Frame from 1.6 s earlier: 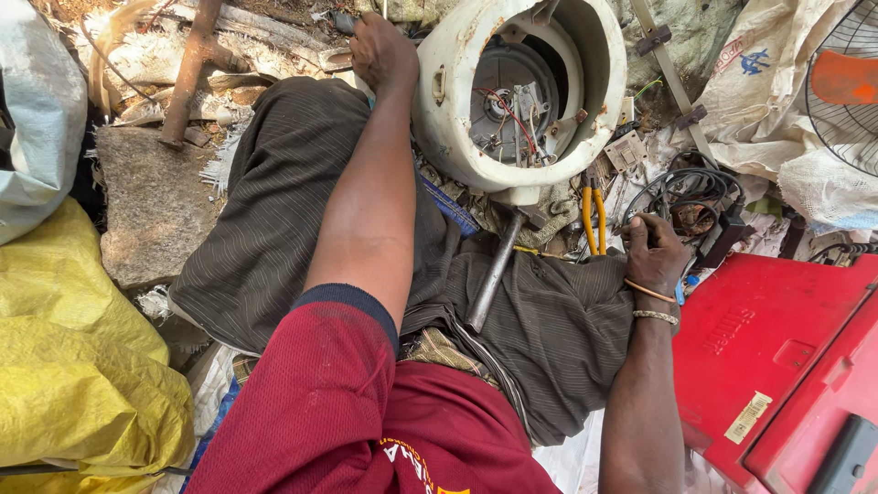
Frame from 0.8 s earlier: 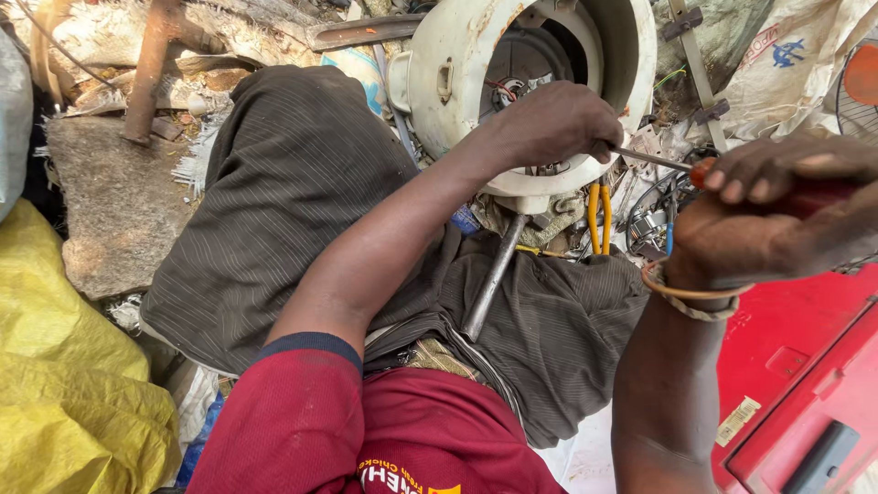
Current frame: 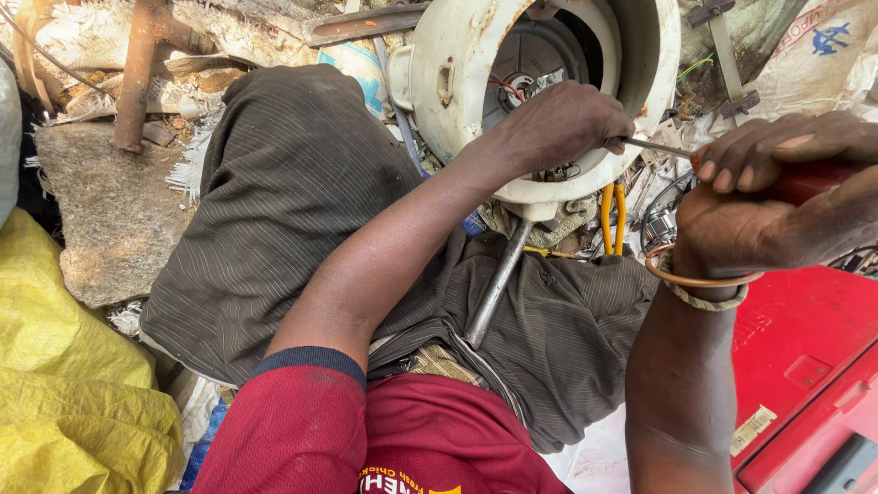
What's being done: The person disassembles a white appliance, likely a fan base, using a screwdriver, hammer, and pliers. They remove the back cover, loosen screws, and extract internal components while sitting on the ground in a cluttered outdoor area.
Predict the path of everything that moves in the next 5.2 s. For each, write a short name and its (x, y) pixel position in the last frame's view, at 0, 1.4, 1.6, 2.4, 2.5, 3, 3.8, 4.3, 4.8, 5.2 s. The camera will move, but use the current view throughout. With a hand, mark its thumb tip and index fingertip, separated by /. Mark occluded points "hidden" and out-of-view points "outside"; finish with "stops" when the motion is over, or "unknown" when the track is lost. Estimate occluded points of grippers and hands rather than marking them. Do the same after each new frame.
round white appliance housing: (543, 89) (543, 89) (543, 88) (543, 82) (545, 78) (545, 83) (541, 78) (546, 76) (539, 72) (539, 72)
red-handled screwdriver: (705, 159) (734, 173) (721, 193) (681, 204) (689, 199) (703, 202) (701, 199) (692, 209) (694, 217) (692, 229)
left hand: (617, 133)/(612, 141) (615, 92)/(624, 90) unknown
right hand: (875, 203)/(781, 160) (819, 175)/(793, 154) (798, 212)/(775, 198) (722, 246)/(716, 208) (715, 224)/(711, 218) (730, 252)/(739, 214) (739, 231)/(740, 213) (753, 276)/(732, 225) (729, 240)/(716, 249) (717, 271)/(731, 244)

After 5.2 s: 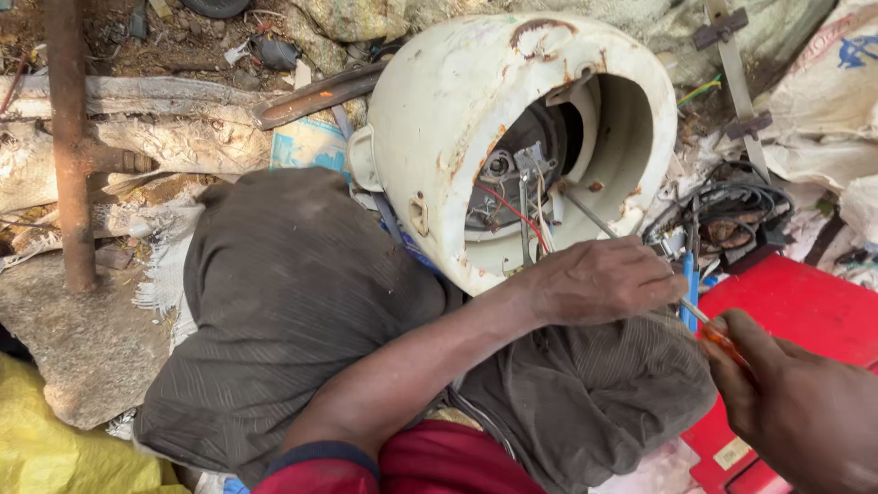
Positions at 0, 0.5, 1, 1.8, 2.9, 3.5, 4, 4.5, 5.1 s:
round white appliance housing: (519, 148) (519, 148) (528, 146) (506, 195) (481, 174) (502, 199) (673, 221) (521, 156) (507, 183)
red-handled screwdriver: (686, 303) (688, 270) (754, 273) (692, 222) (666, 231) stops
left hand: (655, 293)/(676, 284) (646, 279)/(679, 266) (508, 100)/(465, 16) (424, 192)/(429, 159) (406, 186)/(404, 148) (433, 219)/(447, 195) (635, 182)/(627, 164) (443, 173)/(463, 130) (530, 270)/(568, 252)
right hand: (710, 353)/(727, 320) (727, 327)/(732, 302) (760, 368)/(779, 356) (676, 295)/(697, 289) (582, 336)/(591, 340) (559, 401)/(556, 398) (767, 359)/(768, 348) (615, 273)/(664, 250) (574, 282)/(594, 248)

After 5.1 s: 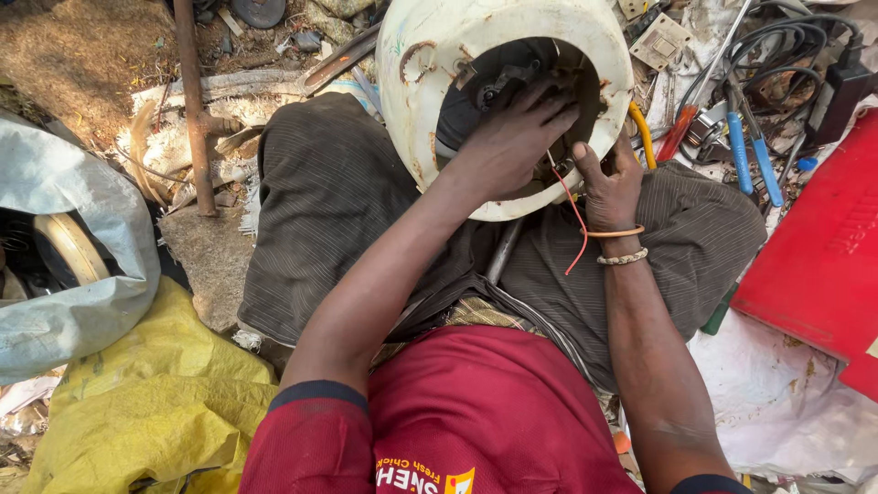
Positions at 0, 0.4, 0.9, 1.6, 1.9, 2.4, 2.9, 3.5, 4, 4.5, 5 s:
round white appliance housing: (505, 93) (485, 84) (500, 33) (505, 51) (496, 59) (507, 82) (521, 76) (522, 78) (520, 77) (510, 79) (504, 104)
blue-handled metal snips: (745, 130) (745, 130) (745, 130) (745, 130) (780, 134) (690, 123) (504, 89) (495, 92) (568, 101) (698, 44) (636, 110)
left hand: (533, 148)/(563, 119) (525, 144)/(545, 121) (522, 143)/(497, 121) (536, 127)/(496, 124) (540, 161)/(492, 150) (549, 205)/(500, 175) (530, 202)/(522, 180) (552, 212)/(516, 196) (549, 212)/(511, 197) (498, 195)/(494, 191) (477, 215)/(470, 209)
right hand: (576, 145)/(595, 115) (564, 139)/(588, 108) (532, 132)/(571, 96) (692, 149)/(753, 110) (784, 174)/(825, 144) (812, 148)/(804, 65) (626, 92)/(558, 46) (617, 85)/(553, 43) (662, 83)/(676, 43) (742, 111)/(810, 51) (585, 146)/(648, 93)

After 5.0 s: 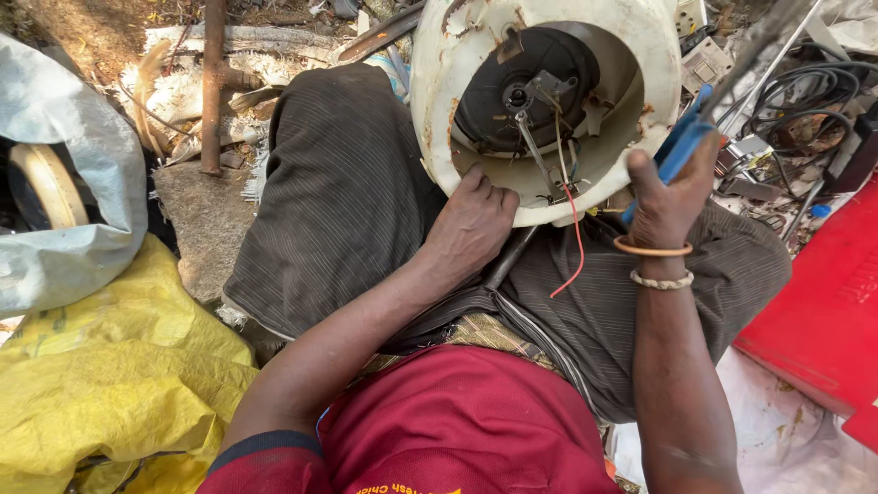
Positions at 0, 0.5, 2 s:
blue-handled metal snips: (707, 113) (676, 109) (664, 171)
left hand: (499, 213)/(493, 206) (565, 200)/(578, 188) (516, 130)/(537, 105)
right hand: (627, 153)/(694, 109) (609, 153)/(691, 112) (697, 235)/(734, 166)

